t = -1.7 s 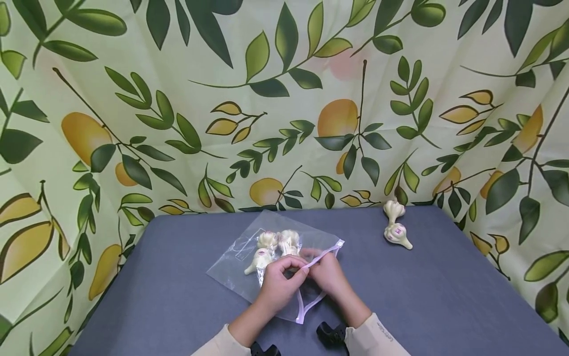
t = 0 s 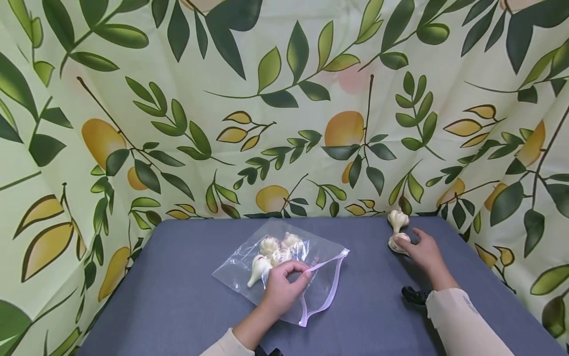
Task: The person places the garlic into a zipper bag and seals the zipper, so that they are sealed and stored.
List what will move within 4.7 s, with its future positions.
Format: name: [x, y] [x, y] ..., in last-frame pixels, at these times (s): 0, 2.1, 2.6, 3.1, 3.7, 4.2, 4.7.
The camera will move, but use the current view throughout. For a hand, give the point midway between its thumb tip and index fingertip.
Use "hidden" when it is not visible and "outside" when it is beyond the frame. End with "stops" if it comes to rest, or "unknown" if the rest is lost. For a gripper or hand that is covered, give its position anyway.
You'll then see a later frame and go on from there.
white garlic bulb: [400, 243] [383, 251] [366, 259] [338, 278] [319, 284] [318, 280] [308, 266]
right hand: [412, 234] [387, 246] [369, 256] [338, 277] [311, 291] [312, 288] [310, 270]

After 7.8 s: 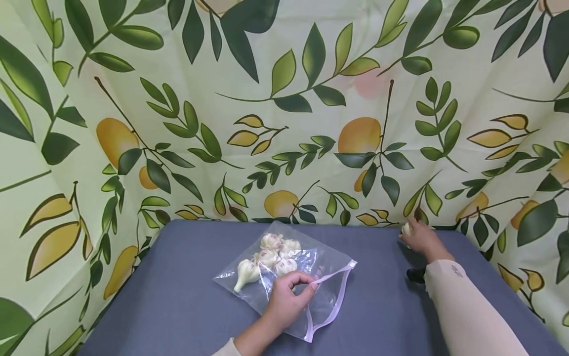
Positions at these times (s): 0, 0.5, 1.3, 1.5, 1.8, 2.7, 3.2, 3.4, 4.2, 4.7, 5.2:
white garlic bulb: [406, 229] [404, 244] [389, 272] [389, 274] [388, 277] [384, 279] [380, 279] [379, 279] [373, 282] [356, 296] [327, 303]
right hand: [411, 228] [401, 243] [395, 263] [397, 265] [397, 267] [388, 276] [383, 278] [382, 278] [376, 280] [360, 292] [328, 303]

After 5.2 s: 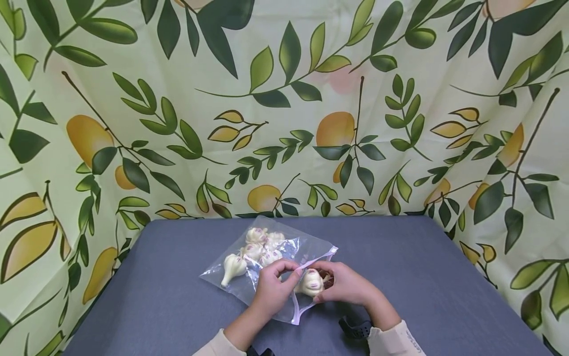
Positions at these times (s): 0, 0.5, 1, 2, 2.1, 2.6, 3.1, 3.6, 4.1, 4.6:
clear plastic zipper bag: [270, 266] [270, 266] [271, 267] [270, 268] [270, 268] [272, 269] [272, 271] [275, 273] stops
white garlic bulb: [311, 282] [304, 282] [290, 275] [289, 258] stops
left hand: [303, 275] [304, 275] [305, 276] [306, 277] [306, 277] [306, 278] [312, 286] [318, 306] [320, 318] [317, 335]
right hand: [313, 288] [300, 287] [303, 273] [322, 269] [329, 265] [346, 251] [337, 256] stops

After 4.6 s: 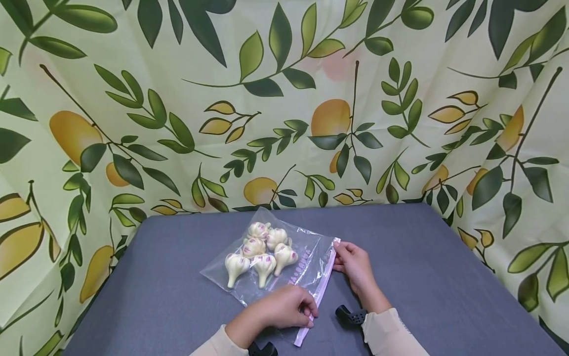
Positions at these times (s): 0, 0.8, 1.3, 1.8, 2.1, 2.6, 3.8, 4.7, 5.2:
left hand: [316, 326] [319, 330] [320, 334] [321, 335] [322, 336] [322, 333] [331, 238] [334, 237] [336, 236]

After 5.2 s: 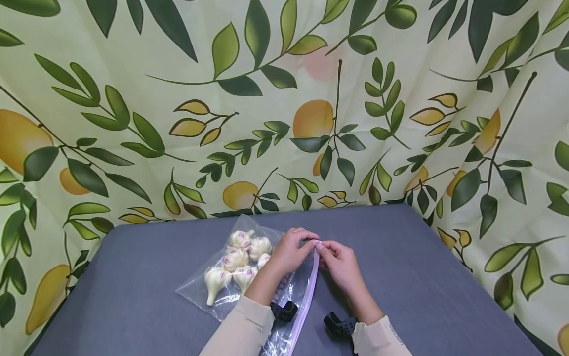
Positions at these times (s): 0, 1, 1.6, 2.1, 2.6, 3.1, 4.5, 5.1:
left hand: [321, 242] [312, 236] [295, 225] [295, 225] [294, 225] [293, 224] [294, 223] [296, 221]
right hand: [319, 248] [313, 257] [308, 270] [306, 290] [298, 322] [296, 345] [299, 340] [313, 299]

